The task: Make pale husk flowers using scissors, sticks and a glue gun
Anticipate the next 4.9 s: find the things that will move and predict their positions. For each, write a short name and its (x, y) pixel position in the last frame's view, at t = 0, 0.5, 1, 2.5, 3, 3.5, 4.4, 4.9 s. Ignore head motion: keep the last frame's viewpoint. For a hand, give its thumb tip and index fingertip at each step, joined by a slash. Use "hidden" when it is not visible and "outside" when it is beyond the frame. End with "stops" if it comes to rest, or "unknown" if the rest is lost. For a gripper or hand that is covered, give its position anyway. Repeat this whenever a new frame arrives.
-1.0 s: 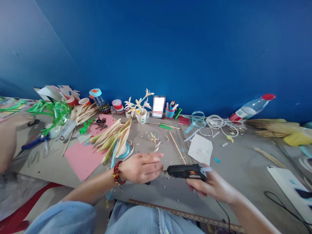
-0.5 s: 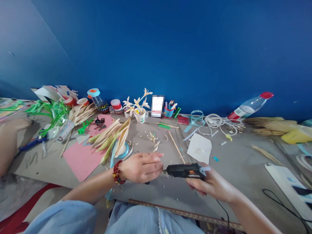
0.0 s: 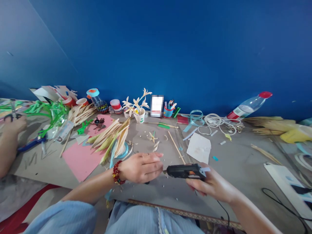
black hot glue gun: (186, 172) (187, 171) (196, 166) (203, 169) stops
partly made husk flower on stick: (164, 172) (164, 172) (160, 168) (175, 184) (175, 184) (173, 182) stops
small pale husk petal: hidden hidden (160, 156) hidden hidden (172, 171) (169, 169) (169, 169)
left hand: (160, 171)/(162, 170) (159, 170)/(161, 169) (152, 163)/(157, 164) (166, 177)/(169, 178) (166, 177)/(169, 178) (165, 175)/(169, 178) stops
right hand: (185, 179)/(193, 185) (186, 178)/(193, 184) (197, 172)/(195, 167) (176, 174)/(176, 180) (175, 176)/(176, 182) (173, 174)/(173, 178) (168, 172)/(170, 175) (167, 174)/(170, 175)

